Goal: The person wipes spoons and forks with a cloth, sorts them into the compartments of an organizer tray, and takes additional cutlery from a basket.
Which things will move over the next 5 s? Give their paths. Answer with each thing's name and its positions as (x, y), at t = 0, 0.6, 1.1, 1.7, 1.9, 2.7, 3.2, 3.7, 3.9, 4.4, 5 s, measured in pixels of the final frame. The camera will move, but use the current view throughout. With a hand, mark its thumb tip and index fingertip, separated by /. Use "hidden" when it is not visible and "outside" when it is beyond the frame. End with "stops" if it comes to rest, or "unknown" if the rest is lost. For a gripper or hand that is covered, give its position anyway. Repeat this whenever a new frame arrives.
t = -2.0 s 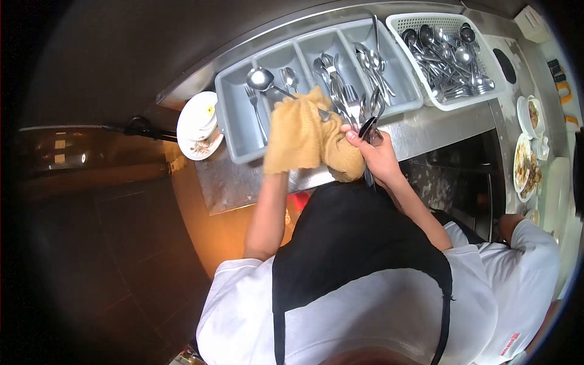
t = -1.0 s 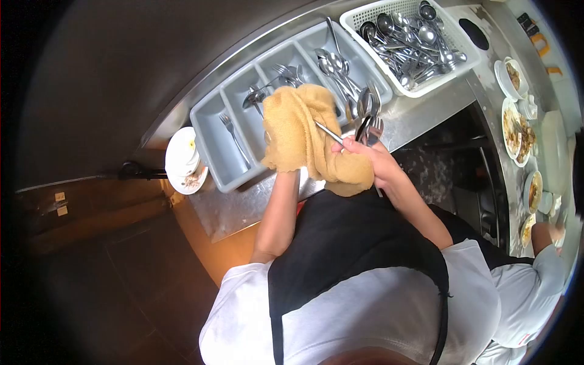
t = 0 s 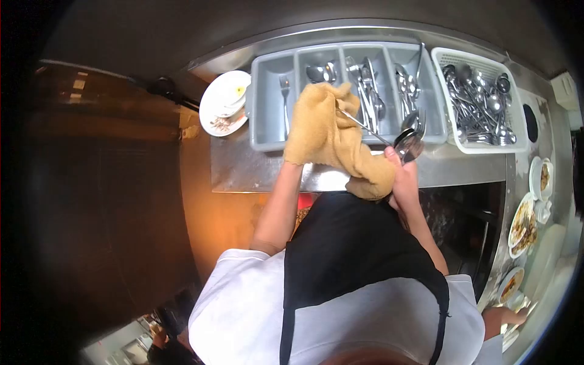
yellow cloth: (333, 135) (294, 156) (318, 152) (328, 154) (334, 146) (370, 129) (378, 140) (378, 142) (382, 131) (367, 133) (316, 128)
small bunch of spoons and forks: (408, 146) (342, 161) (360, 156) (384, 155) (407, 158) (437, 154) (460, 144) (451, 146) (439, 156) (390, 149) (317, 142)
left hand: (332, 93)/(340, 93) (319, 168)/(323, 136) (333, 126)/(337, 123) (350, 142)/(355, 125) (345, 126)/(346, 110) (406, 127)/(405, 105) (426, 152)/(433, 134) (428, 145)/(433, 134) (417, 135)/(420, 123) (396, 139)/(398, 136) (314, 135)/(322, 115)
right hand: (389, 149)/(384, 151) (334, 169)/(327, 169) (357, 176)/(358, 179) (377, 175)/(378, 175) (394, 176)/(389, 176) (425, 169)/(418, 172) (443, 155)/(436, 159) (436, 157)/(425, 169) (431, 164)/(416, 168) (402, 160)/(401, 166) (330, 163)/(329, 158)

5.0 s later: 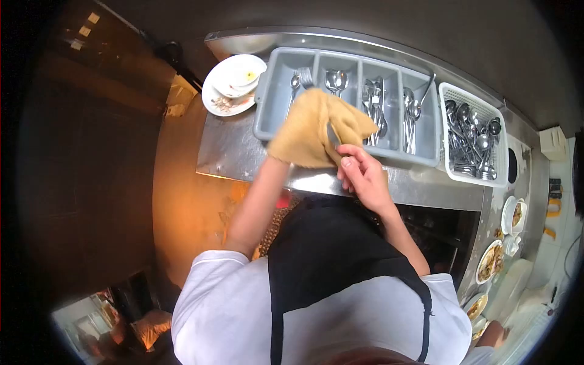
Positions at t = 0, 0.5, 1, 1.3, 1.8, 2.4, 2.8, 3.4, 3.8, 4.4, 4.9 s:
yellow cloth: (318, 130) (357, 163) (391, 128) (391, 128) (391, 128) (391, 128) (391, 128) (391, 128) (391, 128) (395, 128) (353, 151)
stack of dirty white dishes: (233, 85) (233, 85) (233, 85) (232, 90) (194, 85) (356, 96) (491, 195) (498, 249) (505, 242) stops
long-handled metal ladle: hidden hidden hidden hidden (466, 126) (466, 126) (466, 126) (466, 126) (466, 126) (466, 126) (493, 152)
left hand: (335, 132)/(343, 115) (335, 169)/(336, 152) (239, 111)/(247, 110) (236, 105)/(242, 106) (178, 116)/(184, 111) (314, 110)/(318, 103) (474, 183)/(472, 181) (490, 244)/(486, 245) (493, 237)/(491, 238) (400, 130)/(395, 120) (342, 116)/(358, 101)
right hand: (343, 161)/(340, 156) (404, 154)/(403, 141) (431, 147)/(437, 135) (430, 161)/(431, 153) (422, 186)/(423, 181) (458, 240)/(461, 234) (491, 294)/(493, 292) (441, 266)/(440, 263) (469, 230)/(466, 228) (471, 138)/(472, 139) (496, 161)/(496, 157)

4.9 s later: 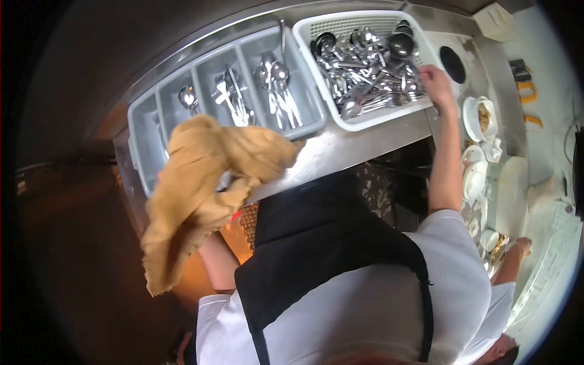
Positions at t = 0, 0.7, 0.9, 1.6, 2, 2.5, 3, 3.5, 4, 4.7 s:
yellow cloth: (205, 182) (205, 238) (221, 228) (194, 245) (197, 222) (202, 227) (226, 212) stops
large bunch of spoons and forks: hidden (369, 41) (365, 38) (381, 25) (365, 55) (359, 54) (354, 56) (358, 34) (384, 23) (353, 53)
long-handled metal ladle: (415, 64) (436, 85) stops
left hand: (151, 181)/(167, 144) (190, 226)/(188, 216) (200, 223)/(209, 206) (168, 252)/(165, 235) (166, 246)/(163, 229) (182, 238)/(177, 221) (218, 207)/(208, 195) (215, 203)/(207, 192) stops
right hand: (423, 74)/(422, 69) (361, 57)/(365, 50) (364, 59)/(366, 47) (366, 24)/(360, 30) (362, 64)/(358, 51) (352, 67)/(358, 60) (351, 70)/(357, 64) (354, 45)/(360, 46) (369, 24)/(363, 24) (344, 61)/(353, 53)

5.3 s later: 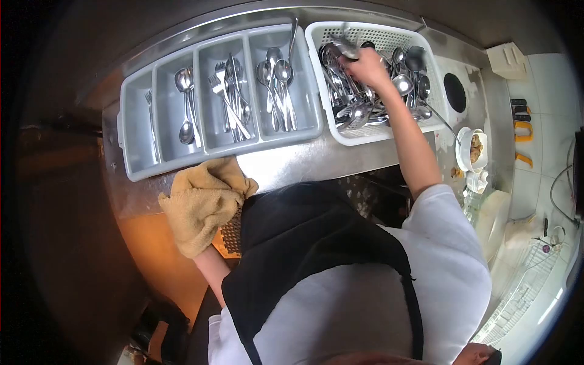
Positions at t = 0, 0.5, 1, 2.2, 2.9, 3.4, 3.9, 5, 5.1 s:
large bunch of spoons and forks: (349, 57) (341, 59) (345, 64) (393, 56) (338, 74) (339, 70) (369, 53) (365, 78) (386, 58)
left hand: (203, 196)/(196, 180) (206, 198)/(199, 182) (205, 197)/(199, 181) (203, 196)/(197, 179) (204, 198)/(200, 180) (213, 205)/(207, 186) (227, 214)/(218, 193) (228, 205)/(219, 182) (227, 206)/(218, 182)
right hand: (341, 63)/(347, 61) (337, 65)/(346, 55) (334, 58)/(334, 53) (384, 54)/(392, 52) (336, 82)/(348, 76) (338, 78)/(346, 70) (358, 49)/(366, 48) (344, 73)/(348, 72) (365, 50)/(370, 52)

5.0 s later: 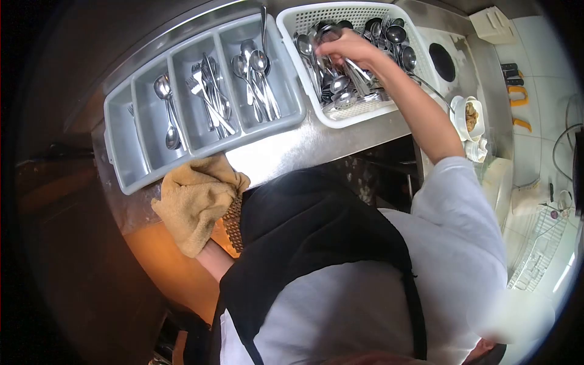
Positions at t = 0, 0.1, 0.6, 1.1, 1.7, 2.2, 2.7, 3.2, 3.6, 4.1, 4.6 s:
large bunch of spoons and forks: (342, 55) (360, 31) (361, 34) (350, 35) (318, 59) (322, 61) (393, 13) (318, 59) (358, 29) (323, 55) (318, 58)
left hand: (214, 202)/(204, 181) (213, 203)/(203, 182) (223, 200)/(210, 175) (204, 194)/(199, 175) (196, 187)/(188, 170) (199, 183)/(190, 167) (195, 184)/(185, 170) (194, 183)/(183, 172) (193, 181)/(182, 167) (196, 178)/(185, 165) (195, 183)/(184, 171)
right hand: (320, 53)/(324, 52) (337, 26)/(343, 28) (360, 33)/(362, 23) (352, 31)/(350, 13) (308, 58)/(312, 51) (303, 58)/(303, 58) outside (311, 59)/(323, 56) (349, 26)/(358, 32) (318, 57)/(324, 51) (317, 59)/(323, 45)

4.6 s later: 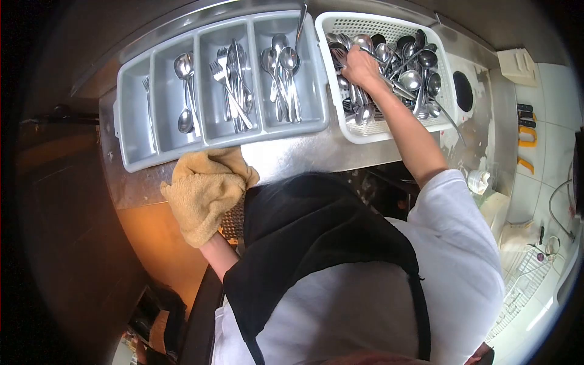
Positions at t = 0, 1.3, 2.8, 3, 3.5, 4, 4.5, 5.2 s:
yellow cloth: (206, 193) (208, 191) (205, 192) (206, 193) (207, 194) (206, 196) (192, 206) (185, 225)
large bunch of spoons and forks: (349, 68) (369, 54) (424, 48) (406, 49) (349, 77) (352, 70) (416, 57) (407, 68)
left hand: (209, 176)/(199, 162) (213, 171)/(204, 156) (214, 176)/(205, 162) (217, 176)/(208, 162) (212, 178)/(202, 166) (208, 180)/(199, 169) (164, 191)/(151, 179) (129, 232)/(88, 183)
right hand: (348, 68)/(356, 55) (362, 52)/(368, 50) (399, 41)/(405, 32) (384, 42)/(388, 35) (343, 71)/(354, 67) (343, 65)/(357, 55) (400, 49)/(404, 39) (398, 59)/(399, 51)

